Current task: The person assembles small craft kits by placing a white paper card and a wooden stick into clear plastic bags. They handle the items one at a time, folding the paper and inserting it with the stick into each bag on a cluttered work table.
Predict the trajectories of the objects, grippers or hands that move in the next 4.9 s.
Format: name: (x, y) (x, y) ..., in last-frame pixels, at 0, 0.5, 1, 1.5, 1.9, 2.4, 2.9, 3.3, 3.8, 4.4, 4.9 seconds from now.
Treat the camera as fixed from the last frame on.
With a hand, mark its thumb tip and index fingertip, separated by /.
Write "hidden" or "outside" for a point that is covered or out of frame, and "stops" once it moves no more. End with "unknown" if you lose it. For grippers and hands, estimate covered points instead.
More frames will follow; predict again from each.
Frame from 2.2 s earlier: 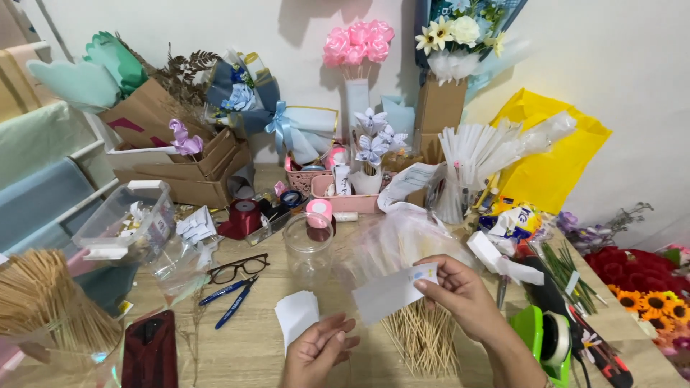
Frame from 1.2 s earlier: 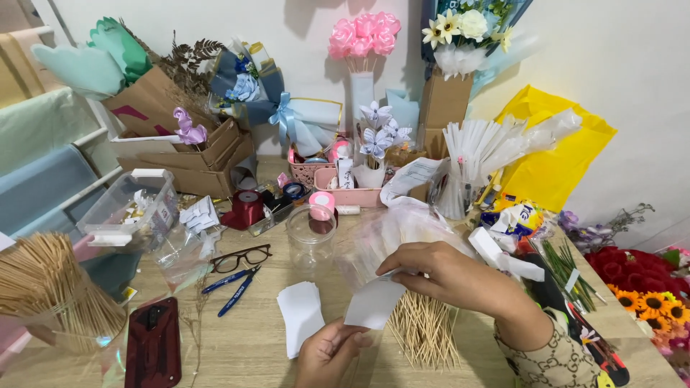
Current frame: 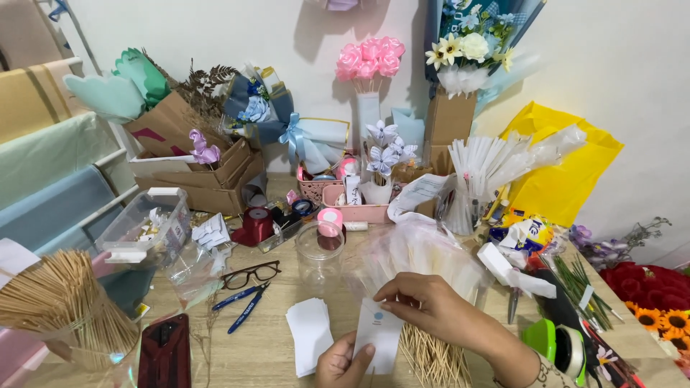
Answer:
white paper card with blue logo: (378, 335) (378, 352) (376, 361) (380, 370) (377, 376) outside (338, 357) (243, 313) (242, 322) stops
clear plastic bag with wooden stick: (377, 343) (377, 357) (376, 365) (380, 371) (377, 377) (377, 386) (338, 357) (243, 315) (242, 324) stops
plain white paper card: (309, 333) (309, 333) (309, 333) (309, 333) (309, 333) (309, 333) (309, 333) (309, 333) (309, 333) (306, 331) (297, 322)
left hand: (373, 346)/(374, 326) (372, 349)/(373, 328) (357, 344)/(366, 339) (357, 342)/(373, 335) (361, 344)/(378, 335) (366, 341)/(384, 334) (342, 374)/(329, 347) (250, 328)/(227, 304) (303, 327)/(284, 329) (289, 333)/(274, 314) (290, 327)/(274, 313)
right hand: (385, 305)/(377, 302) (377, 322)/(371, 319) (375, 332)/(367, 329) (381, 353)/(370, 341) (385, 354)/(378, 342) (385, 370)/(380, 368) (411, 323)/(401, 296) (429, 320)/(422, 309) (413, 329)/(421, 324) (427, 323)/(425, 312) (441, 327)/(443, 306)

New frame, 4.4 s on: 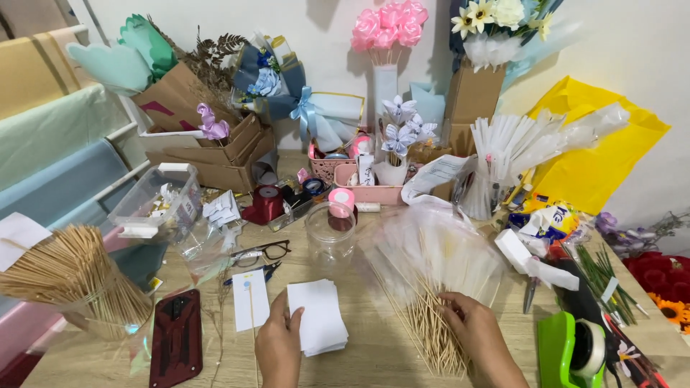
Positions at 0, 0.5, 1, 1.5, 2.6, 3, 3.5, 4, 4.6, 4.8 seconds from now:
plain white paper card: (316, 314) (307, 305) (332, 311) (362, 303) (446, 289) (446, 257) (421, 280) (438, 274) (410, 309) (409, 305)
clear plastic bag with wooden stick: hidden hidden (409, 249) (354, 284) (367, 292) (390, 308) (384, 316) (385, 315) (396, 332) (397, 330)
left hand: (299, 312)/(284, 293) (300, 307)/(284, 292) (323, 306)/(323, 292) (349, 285)/(356, 279) (370, 319)/(379, 311) (388, 333)/(396, 321) (386, 331)/(396, 330) (386, 333)/(397, 327) (400, 341)/(407, 335) (395, 338)/(401, 330)
right hand: (439, 309)/(438, 297) (453, 314)/(456, 293) (450, 330)/(440, 314) (420, 365)/(408, 353) (461, 300)/(462, 297) (451, 277)/(457, 260) (447, 283)/(428, 282) (440, 288)/(506, 221) (423, 303)/(432, 227) (421, 304)/(423, 242)

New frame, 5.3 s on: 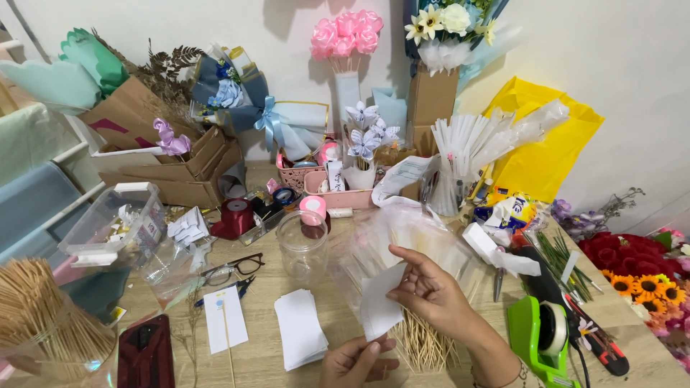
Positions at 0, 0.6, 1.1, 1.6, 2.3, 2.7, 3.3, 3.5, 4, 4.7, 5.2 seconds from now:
plain white paper card: (381, 302) (388, 302) (389, 298) (389, 298) (388, 309) (387, 322) (389, 359) (388, 367) (389, 378) (284, 311) (209, 291)
clear plastic bag with wooden stick: (377, 334) (381, 336) (382, 334) (383, 335) (384, 342) (389, 350) (388, 365) (387, 370) (388, 378) (285, 314) (210, 293)
left hand: (377, 344)/(387, 335) (377, 345)/(378, 330) (377, 336)/(377, 319) (378, 337)/(381, 320) (378, 339)/(377, 320) (383, 345)/(380, 323) (382, 346)/(381, 327) (381, 346)/(377, 326) (387, 347)/(383, 326) (285, 339)/(267, 312) (242, 319)/(224, 294)
right hand: (392, 296)/(390, 249) (399, 305)/(396, 267) (400, 300)/(391, 263) (398, 295)/(390, 265) (397, 312)/(390, 279) (400, 296)/(388, 283) (394, 330)/(386, 321) (396, 342)/(385, 331) (393, 360)/(389, 355) (438, 298)/(432, 277) (408, 319)/(409, 307)

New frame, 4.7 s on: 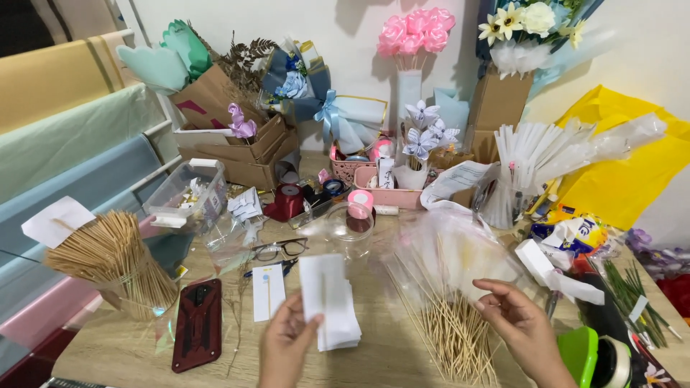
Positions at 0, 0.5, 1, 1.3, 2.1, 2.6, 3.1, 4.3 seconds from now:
plain white paper card: (325, 293) (259, 264) (261, 269) stops
clear plastic bag with wooden stick: (325, 295) (259, 266) (261, 272) stops
white paper card with printed text: (342, 328) (342, 328) (342, 328) (342, 328) (349, 314) (357, 326) (354, 331) (364, 352)
clear plastic bag with wooden stick: hidden hidden hidden hidden (397, 289) (381, 308) (372, 314) (390, 291)
left hand: (321, 320)/(307, 292) (283, 295)/(270, 270) (329, 305)/(307, 289) (318, 300)/(299, 284) (341, 299)/(346, 288) (354, 293)/(362, 288) (352, 296)/(362, 291) (366, 314)/(365, 291)
right hand: (480, 307)/(475, 286) (444, 324)/(446, 313) (439, 313)/(436, 295) (451, 311)/(448, 296) (446, 356)/(441, 348) unknown

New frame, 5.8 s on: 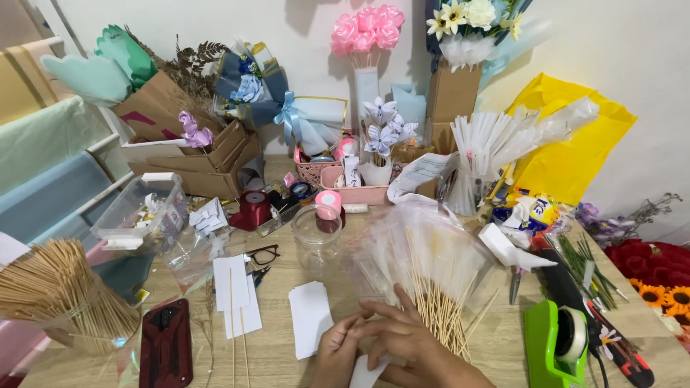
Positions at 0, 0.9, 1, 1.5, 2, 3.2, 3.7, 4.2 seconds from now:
white paper card with printed text: (367, 372) (396, 300) (394, 305) (393, 312) (376, 314) (381, 361) (393, 339) (358, 332)
clear plastic bag with wooden stick: (357, 329) (366, 330) (368, 331) (371, 335) (372, 332) (380, 363) (391, 341) (358, 334)
left hand: (360, 324)/(369, 312) (372, 339)/(375, 333) (372, 339)/(375, 334) (375, 342)/(376, 340) (375, 328)/(376, 339) (374, 312)/(389, 308) unknown
right hand: (364, 370)/(374, 364) (417, 292)/(415, 286) (416, 296)/(413, 289) (417, 301)/(412, 294) (387, 311)/(374, 284) (384, 334)/(388, 328) (406, 320)/(409, 319) (427, 304)/(416, 282)

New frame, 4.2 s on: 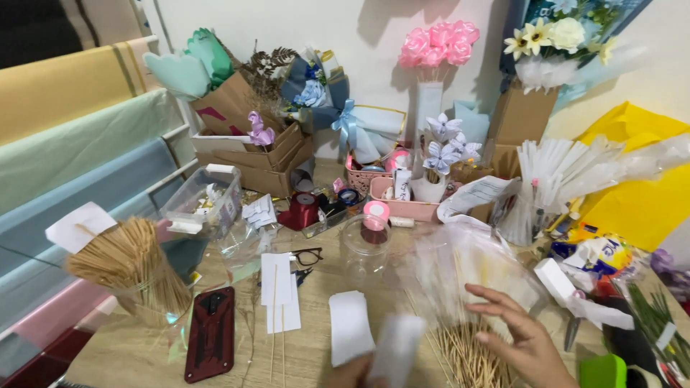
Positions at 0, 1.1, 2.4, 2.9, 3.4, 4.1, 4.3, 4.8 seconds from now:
white paper card with printed text: (396, 350) (280, 277) stops
clear plastic bag with wooden stick: (396, 352) (280, 280) stops
white paper card with printed text: (350, 325) (350, 325) (382, 313) (385, 334) (379, 327) (431, 375) (449, 387) (466, 297)
clear plastic bag with wooden stick: hidden hidden (380, 294) (375, 324) (367, 325) (420, 371) (424, 376) (383, 321)
left hand: (388, 382)/(386, 353) (344, 324)/(325, 305) (382, 319)/(380, 301) (377, 322)/(382, 319) (365, 317)/(375, 311) (417, 368)/(425, 375) (426, 381)/outside (391, 335)/(398, 334)
right hand: (475, 336)/(465, 310) (448, 337)/(454, 323) (405, 383)/(403, 348) unknown

